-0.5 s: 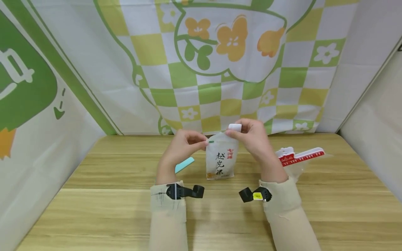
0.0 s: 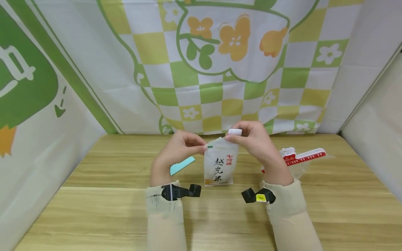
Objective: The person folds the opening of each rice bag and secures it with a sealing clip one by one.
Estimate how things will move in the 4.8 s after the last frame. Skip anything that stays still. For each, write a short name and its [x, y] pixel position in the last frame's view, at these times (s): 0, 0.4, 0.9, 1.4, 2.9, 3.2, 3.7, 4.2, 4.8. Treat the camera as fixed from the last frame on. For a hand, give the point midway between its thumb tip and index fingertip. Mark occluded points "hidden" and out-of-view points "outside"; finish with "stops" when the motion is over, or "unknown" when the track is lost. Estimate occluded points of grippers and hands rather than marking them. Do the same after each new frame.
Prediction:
left hand: [202, 148] [201, 147] [201, 147] [204, 148] [206, 149] [206, 149] [212, 146] [208, 150] [207, 152]

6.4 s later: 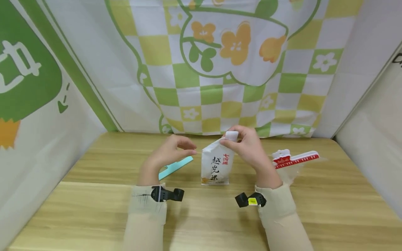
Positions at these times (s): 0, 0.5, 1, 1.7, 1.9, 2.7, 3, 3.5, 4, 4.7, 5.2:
teal sealing clip: [175, 167] [175, 167] [175, 167] [178, 166] [178, 167] [179, 169] [178, 169] [180, 162] [178, 153] [187, 146] [193, 149]
left hand: [192, 150] [173, 155] [169, 156] [167, 162] [168, 162] [171, 164] [170, 164] [171, 157] [169, 151] [174, 149] [179, 150]

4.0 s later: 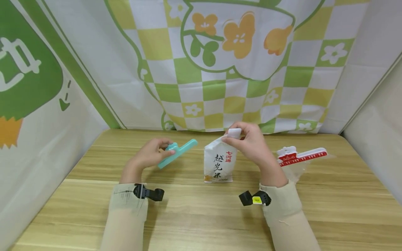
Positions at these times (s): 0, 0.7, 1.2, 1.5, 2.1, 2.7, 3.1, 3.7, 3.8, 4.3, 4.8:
teal sealing clip: [177, 153] [185, 147] [190, 150] [193, 151] [194, 152] [199, 151] [200, 151] [201, 150] [201, 150] [202, 150] [204, 147]
left hand: [171, 149] [176, 146] [182, 148] [183, 148] [186, 149] [190, 148] [191, 148] [191, 147] [192, 146] [193, 145] [195, 143]
right hand: [219, 138] [219, 138] [219, 138] [219, 138] [218, 138] [217, 139] [222, 135] [227, 135] [227, 135] [226, 136] [223, 137]

